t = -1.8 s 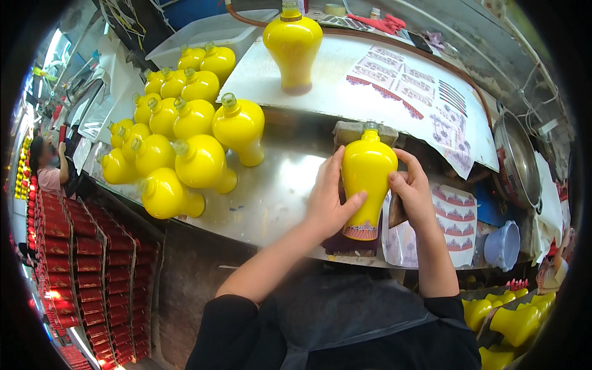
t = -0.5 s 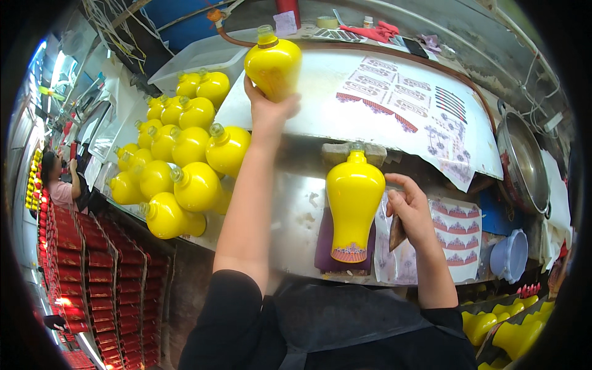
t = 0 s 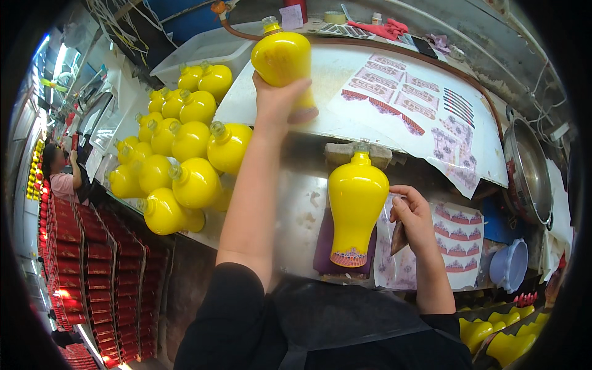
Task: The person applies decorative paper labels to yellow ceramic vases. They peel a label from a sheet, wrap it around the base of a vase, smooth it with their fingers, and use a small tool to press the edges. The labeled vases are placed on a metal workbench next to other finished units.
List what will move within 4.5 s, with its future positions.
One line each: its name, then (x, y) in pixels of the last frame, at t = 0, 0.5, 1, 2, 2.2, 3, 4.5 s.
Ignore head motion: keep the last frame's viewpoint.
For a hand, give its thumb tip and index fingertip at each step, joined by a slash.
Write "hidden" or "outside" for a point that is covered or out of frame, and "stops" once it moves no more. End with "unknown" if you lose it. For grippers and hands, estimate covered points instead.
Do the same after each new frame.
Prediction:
yellow vase with calligraphy and patterned base: (283, 67) (282, 74) (285, 74) (282, 72) (284, 72) (288, 79) (288, 79)
flat brown scraper: (399, 238) (399, 238) (398, 237) (409, 229) (423, 227) (431, 150) (420, 136)
left hand: (308, 82)/(272, 63) (285, 68)/(280, 66) (261, 60)/(281, 57) (294, 90)/(264, 62) (297, 96)/(266, 64) (339, 140)/(341, 131) (402, 120)/(397, 115)
right hand: (393, 200)/(388, 190) (394, 203)/(389, 195) (392, 202)/(386, 195) (408, 189)/(403, 211) (425, 180)/(419, 196) (428, 121)/(428, 114) (412, 110)/(410, 96)

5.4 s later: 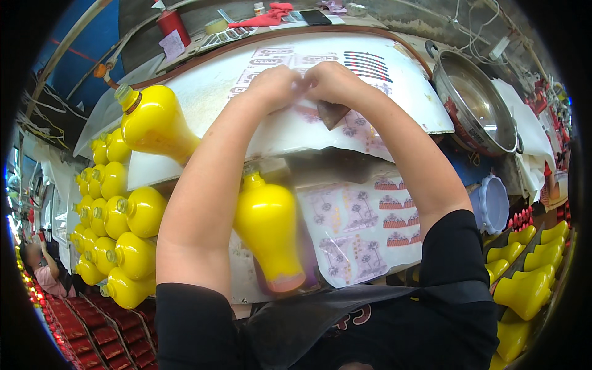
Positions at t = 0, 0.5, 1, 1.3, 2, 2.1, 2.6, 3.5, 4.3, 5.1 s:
flat brown scraper: (332, 113) (336, 112) (351, 115) (361, 134) (326, 248) (316, 233) (307, 221) (308, 244) (307, 255) (332, 266)
translucent calligraphy decal: (301, 86) (305, 82) (306, 92) (309, 114) (277, 251) (275, 240) (268, 225) (264, 230) (264, 232) (269, 227)
left hand: (294, 96)/(300, 87) (295, 85)/(296, 83) (286, 99)/(289, 92) (287, 124)/(291, 119) (275, 260)/(263, 252) (272, 252)/(256, 246) (271, 242)/(233, 211) (279, 235)/(243, 194) (282, 241)/(245, 192) (246, 242)/(232, 207)
right hand: (311, 95)/(306, 90) (315, 92)/(301, 83) (322, 88)/(312, 73) (330, 84)/(309, 54) (261, 197)/(215, 180) (263, 190)/(223, 176) (262, 184)/(221, 166) (275, 204)/(266, 187) (276, 219)/(259, 189) (300, 226)/(298, 182)

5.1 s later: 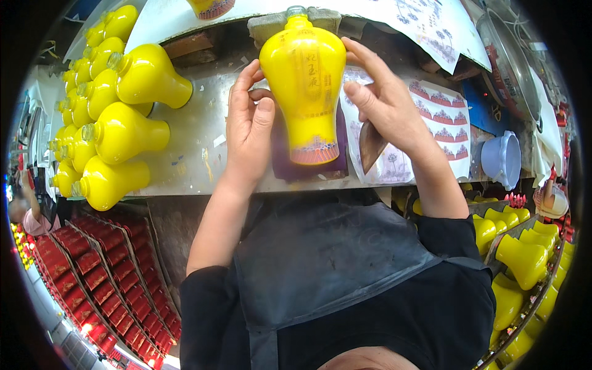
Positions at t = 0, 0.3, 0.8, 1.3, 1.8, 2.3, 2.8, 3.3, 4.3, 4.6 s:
yellow vase with calligraphy and patterned base: outside outside outside outside outside outside outside outside (198, 57) (196, 67)
flat brown scraper: (371, 147) (352, 155) (345, 156) (351, 157) (381, 132) (386, 130) (388, 126) (387, 126) hidden hidden
left hand: (272, 99)/(257, 62) (291, 104)/(260, 64) (307, 108)/(262, 62) (298, 109)/(255, 61) (238, 15)/(161, 11) outside outside outside (203, 81)/(197, 44) (197, 94)/(193, 44)
right hand: (346, 87)/(344, 46) (327, 103)/(345, 51) (318, 106)/(344, 53) (327, 104)/(343, 55) (371, 73)/(360, 60) (377, 80)/(370, 65) (378, 75)/(371, 62) (378, 74)/(371, 59) (314, 120)/(255, 101) (303, 138)/(249, 114)

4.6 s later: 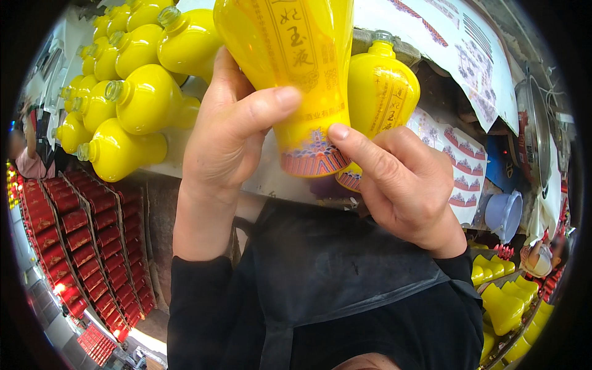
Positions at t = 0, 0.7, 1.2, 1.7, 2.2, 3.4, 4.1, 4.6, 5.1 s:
yellow vase with patterned base: (380, 104) (380, 104) (380, 104) (380, 104) (379, 117) (377, 117) (377, 111) (378, 111) (373, 113)
yellow vase with calligraphy and patterned base: (293, 60) (295, 58) (296, 45) (294, 13) hidden outside stops
flat brown scraper: hidden hidden (404, 201) (404, 194) (394, 201) (379, 194) (377, 192) (375, 192) (398, 171)
translucent calligraphy decal: (393, 105) (393, 105) (393, 105) (393, 105) (392, 112) (389, 112) (391, 112) (390, 112) (398, 118)
left hand: (282, 89)/(275, 28) (278, 88)/(274, 26) (229, 32)/(250, 1) outside outside (357, 130)/(330, 76) (362, 138)/(325, 83) (363, 143)/(327, 84) (341, 137)/(324, 84)
right hand: (363, 166)/(334, 132) (378, 162)/(334, 132) (418, 134)/(407, 88) (404, 140)/(411, 101) (386, 149)/(405, 100) (375, 140)/(401, 95) (373, 142)/(402, 96) (370, 146)/(402, 98) (395, 120)/(400, 86)

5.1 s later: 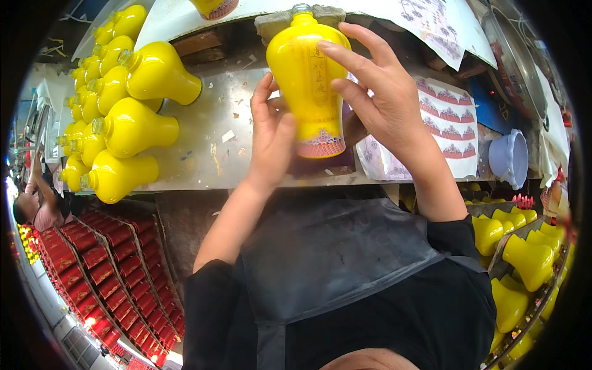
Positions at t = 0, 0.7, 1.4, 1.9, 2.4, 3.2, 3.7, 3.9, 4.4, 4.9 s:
flat brown scraper: (354, 129) (365, 127) (358, 159) (357, 159) (357, 159) (355, 160) (359, 115) (352, 109) (352, 112) (356, 115)
left hand: (293, 114)/(270, 73) (298, 115)/(267, 70) (309, 116)/(269, 69) (312, 113)/(270, 69) (306, 112)/(268, 70) (314, 109)/(267, 67) (315, 99)/(279, 42) (320, 99)/(295, 40) (327, 99)/(293, 38) (328, 101)/(282, 39)
right hand: (338, 81)/(323, 47) (346, 73)/(342, 28) (334, 114)/(349, 60) (334, 114)/(348, 58) (335, 114)/(347, 61) (333, 114)/(347, 64) (335, 66)/(328, 23) (326, 61)/(312, 31) (330, 68)/(313, 39) (332, 74)/(315, 45)

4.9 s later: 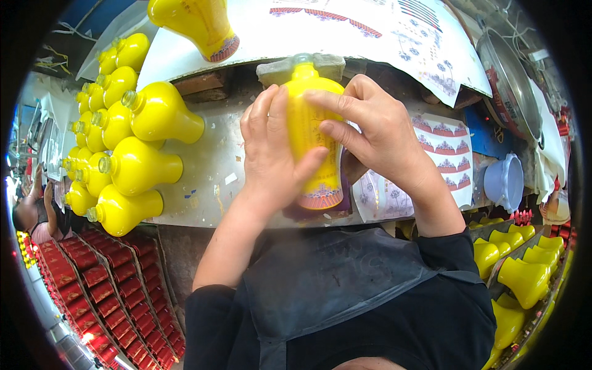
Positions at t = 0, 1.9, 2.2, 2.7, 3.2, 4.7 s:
flat brown scraper: (352, 167) (354, 199) (357, 140) (337, 130) (359, 67) (315, 106)
translucent calligraphy decal: (317, 129) (312, 120) (310, 123) (312, 126) (319, 130) (323, 141)
left hand: (326, 150)/(282, 90) (303, 164)/(269, 123) (308, 162)/(263, 113) (310, 152)/(258, 99) (295, 92)/(290, 78) (315, 142)/(273, 88)
right hand: (330, 127)/(314, 98) (339, 149)/(332, 121) (366, 133)/(355, 120) (340, 125)/(351, 97) (358, 56)/(348, 41) (323, 98)/(312, 71)

